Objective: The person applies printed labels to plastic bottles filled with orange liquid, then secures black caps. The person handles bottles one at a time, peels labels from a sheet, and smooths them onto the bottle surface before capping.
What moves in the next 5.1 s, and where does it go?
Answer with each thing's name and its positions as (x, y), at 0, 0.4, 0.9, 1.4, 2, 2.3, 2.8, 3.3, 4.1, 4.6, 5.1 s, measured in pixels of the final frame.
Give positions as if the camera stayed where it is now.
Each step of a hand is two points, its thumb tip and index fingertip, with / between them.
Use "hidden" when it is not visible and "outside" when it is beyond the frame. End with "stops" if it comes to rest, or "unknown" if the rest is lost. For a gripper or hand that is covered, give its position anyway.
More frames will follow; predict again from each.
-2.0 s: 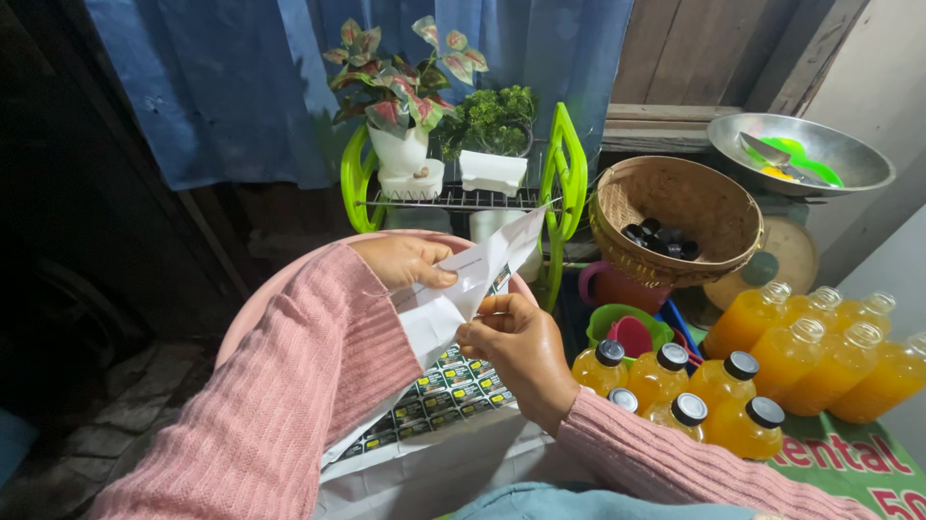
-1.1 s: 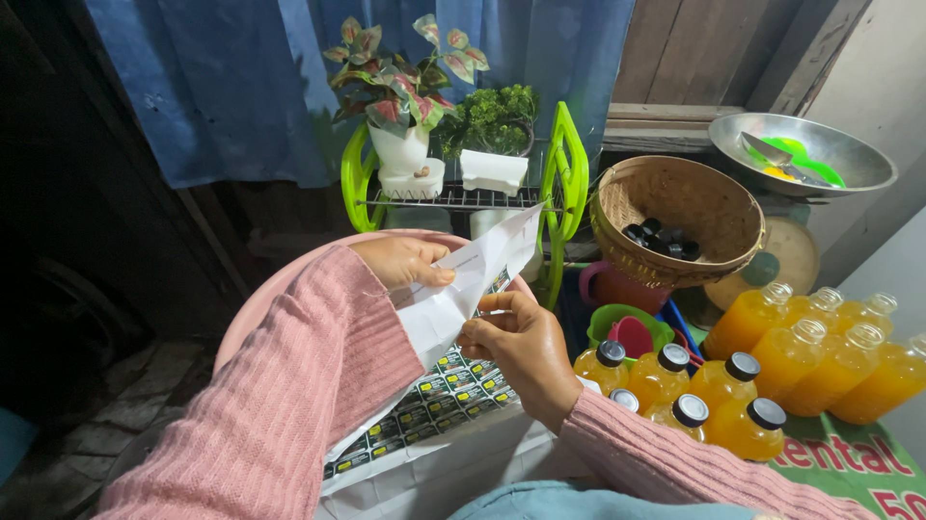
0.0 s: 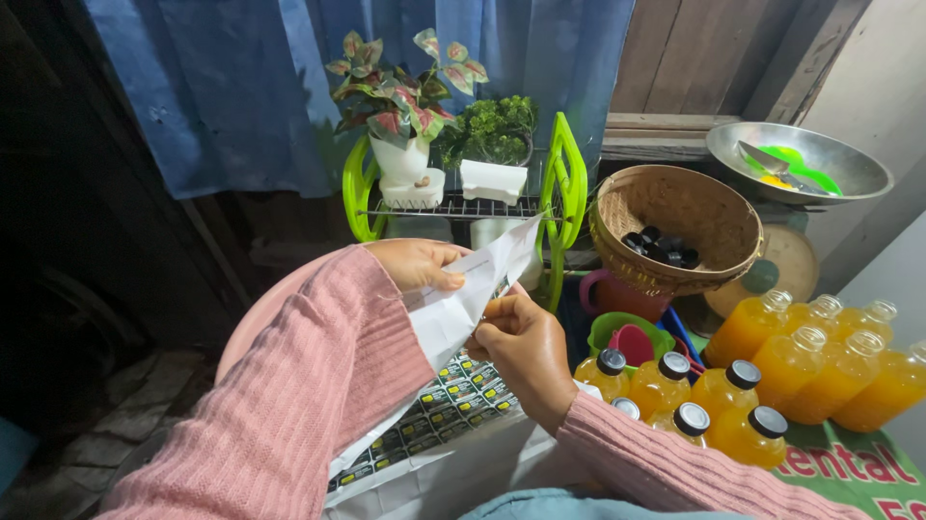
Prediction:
sheet of printed labels: (431, 390) (431, 386) (431, 384) (431, 387) (427, 387) (427, 387) (427, 387) (414, 380) (396, 343) stops
small dark sticker label: hidden hidden hidden hidden hidden hidden hidden (473, 315) (503, 290) (499, 285) (555, 293)
left hand: (462, 285)/(486, 272) (463, 286)/(486, 272) (459, 280)/(480, 274) (463, 280)/(485, 271) (452, 277)/(471, 274) (454, 277)/(472, 276) (453, 277)/(472, 273) (432, 265)/(439, 262) (487, 300)/(490, 278) (491, 289)/(481, 289) (539, 299)/(536, 307)
right hand: (480, 326)/(479, 315) (473, 324)/(479, 313) (471, 322)/(474, 308) (478, 323)/(475, 313) (471, 320)/(475, 305) (474, 318)/(477, 308) (472, 322)/(477, 306) (484, 323)/(487, 310) (515, 303)/(516, 295) (556, 290)/(547, 296) (590, 302)/(577, 301)

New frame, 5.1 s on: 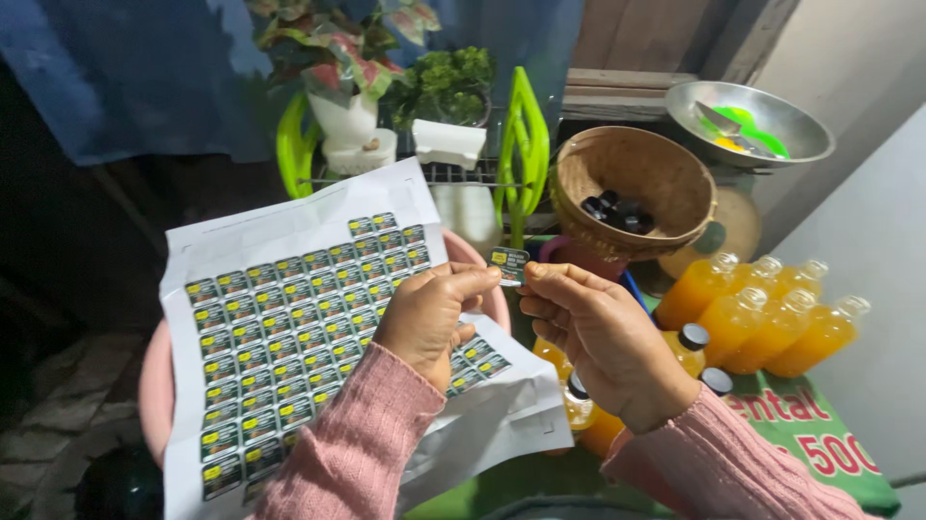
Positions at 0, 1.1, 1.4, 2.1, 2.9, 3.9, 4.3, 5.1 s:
small dark sticker label: (508, 266) (925, 399) outside (907, 339) (859, 292) (878, 318) (852, 281) (877, 276)
left hand: (491, 274)/(488, 281) (857, 406)/(841, 400) (882, 427)/(873, 419) (814, 324)/(805, 318) (763, 305)/(760, 306) (819, 346)/(814, 347) (784, 307)/(779, 312) (751, 318)/(726, 289)
right hand: (544, 274)/(531, 273) outside outside outside/(908, 350) (888, 301)/(866, 303) (910, 325)/(888, 328) (880, 290)/(860, 292) (897, 292)/(882, 291)

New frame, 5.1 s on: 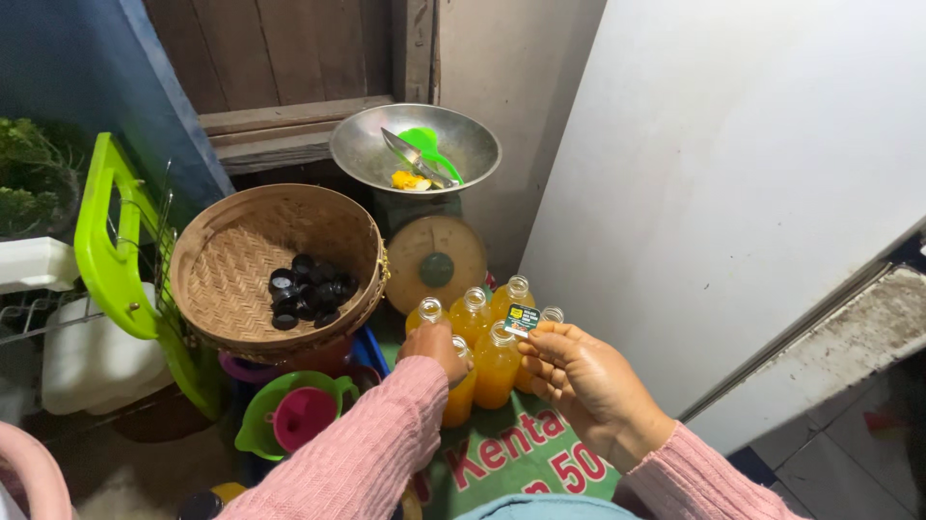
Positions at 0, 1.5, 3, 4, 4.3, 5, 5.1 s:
small dark sticker label: (522, 319) (465, 260) hidden (461, 178) (455, 177) (452, 201) (445, 222)
plastic bottle of orange drink: (456, 387) (455, 338) (443, 313) (431, 317) (429, 321) (451, 352) (445, 370)
left hand: (469, 364)/(447, 334) (460, 284)/(448, 269) (474, 363)/(443, 264) (474, 368)/(428, 274) (473, 372)/(428, 280) (473, 414)/(431, 302) (458, 402)/(413, 298)
right hand: (537, 335)/(531, 333) (453, 371)/(470, 273) (423, 324)/(433, 243) (440, 298)/(464, 190) (441, 293)/(460, 193) (444, 315)/(462, 216) (442, 336)/(457, 240)

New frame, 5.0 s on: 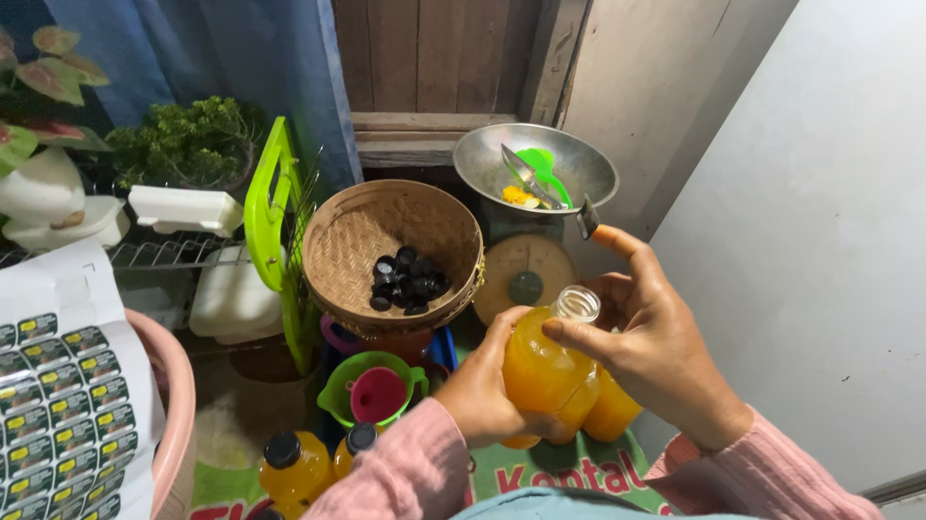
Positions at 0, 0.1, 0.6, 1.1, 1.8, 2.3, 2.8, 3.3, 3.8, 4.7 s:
small dark sticker label: (586, 218) (572, 238) (533, 331) (526, 349) (553, 339) (466, 354) (392, 492) outside outside outside
plastic bottle of orange drink: (550, 364) (541, 379) (526, 430) (522, 445) stops
left hand: (558, 431)/(535, 311) (542, 416)/(517, 304) (455, 342)/(471, 339) (495, 381)/(484, 380) (466, 359)/(456, 341) (405, 352)/(391, 343) (326, 493)/(309, 486) outside outside outside
right hand: (555, 326)/(590, 234) (544, 346)/(578, 257) (523, 409)/(543, 339) (521, 430)/(538, 361) (536, 390)/(560, 342) (498, 361)/(487, 361) (431, 479)/(422, 478) outside outside outside

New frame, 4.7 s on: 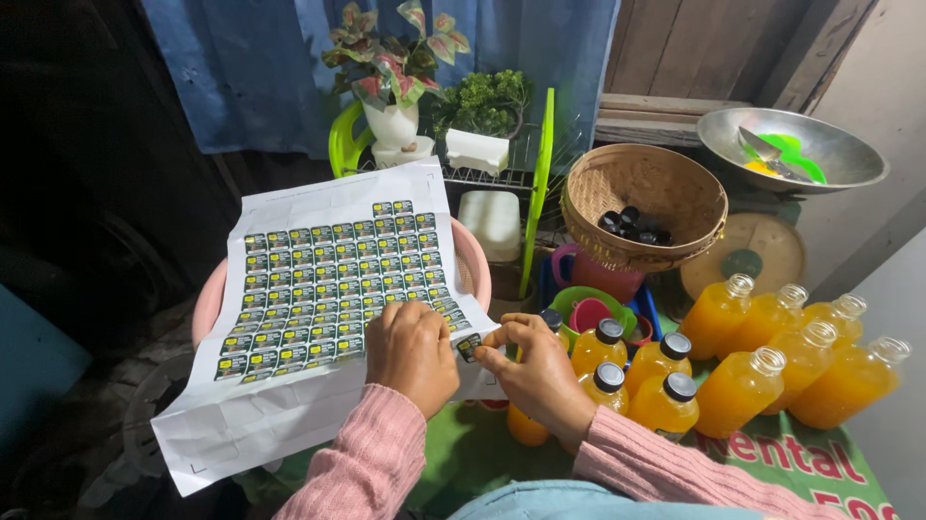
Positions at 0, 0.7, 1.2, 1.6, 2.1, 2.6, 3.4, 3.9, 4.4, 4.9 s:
left hand: (444, 343)/(446, 340) (449, 344)/(448, 341) (446, 342)/(443, 338) (447, 351)/(449, 338) (454, 343)/(447, 342) (452, 344)/(445, 340) (503, 314)/(500, 303) (692, 332)/(661, 266) (774, 352)/(731, 289) (686, 263)/(658, 212)
right hand: (479, 356)/(487, 349) (480, 365)/(489, 348) (485, 363)/(491, 345) (481, 360)/(483, 351) (479, 361)/(478, 346) (509, 355)/(509, 333) (579, 348)/(579, 333) (733, 372)/(771, 308) (824, 379)/(844, 313) (723, 315)/(739, 260)

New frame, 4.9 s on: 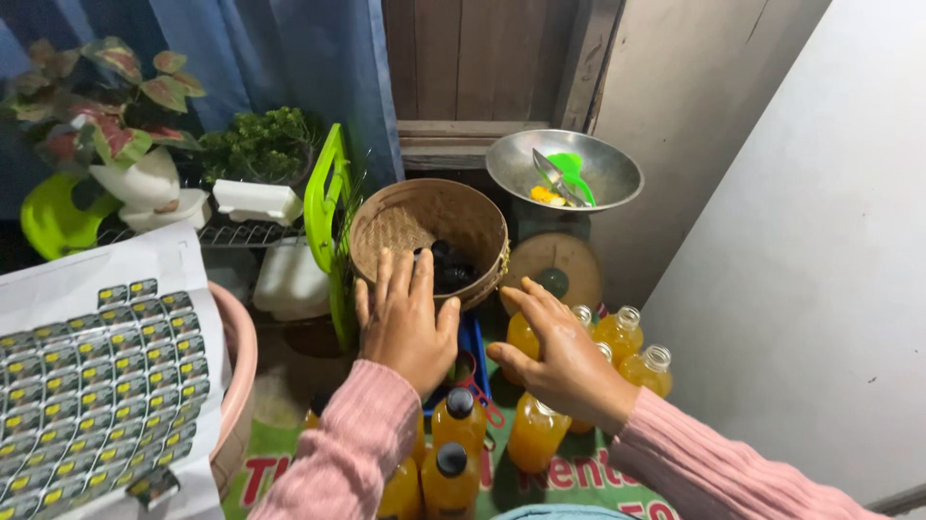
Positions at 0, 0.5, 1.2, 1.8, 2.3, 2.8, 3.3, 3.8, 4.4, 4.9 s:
plastic bottle of orange drink: (537, 430) (537, 430) (537, 430) (537, 430) (537, 430) (537, 430) (537, 430) (537, 430) (544, 409) (541, 398)
left hand: (454, 304)/(423, 252) (453, 259)/(458, 248) (472, 304)/(461, 284) (434, 270)/(426, 262) (434, 269)/(424, 260) (434, 270)/(425, 262) (477, 241)/(474, 240) (537, 311)/(538, 317) (543, 347)/(539, 345) (527, 378)/(522, 332)
right hand: (493, 354)/(508, 291) (479, 314)/(490, 272) (488, 328)/(499, 300) (466, 282)/(468, 274) (451, 303)/(459, 297) (450, 293)/(459, 288) (462, 262)/(472, 248) (584, 336)/(586, 317) (548, 412)/(554, 372) (546, 395)/(551, 364)

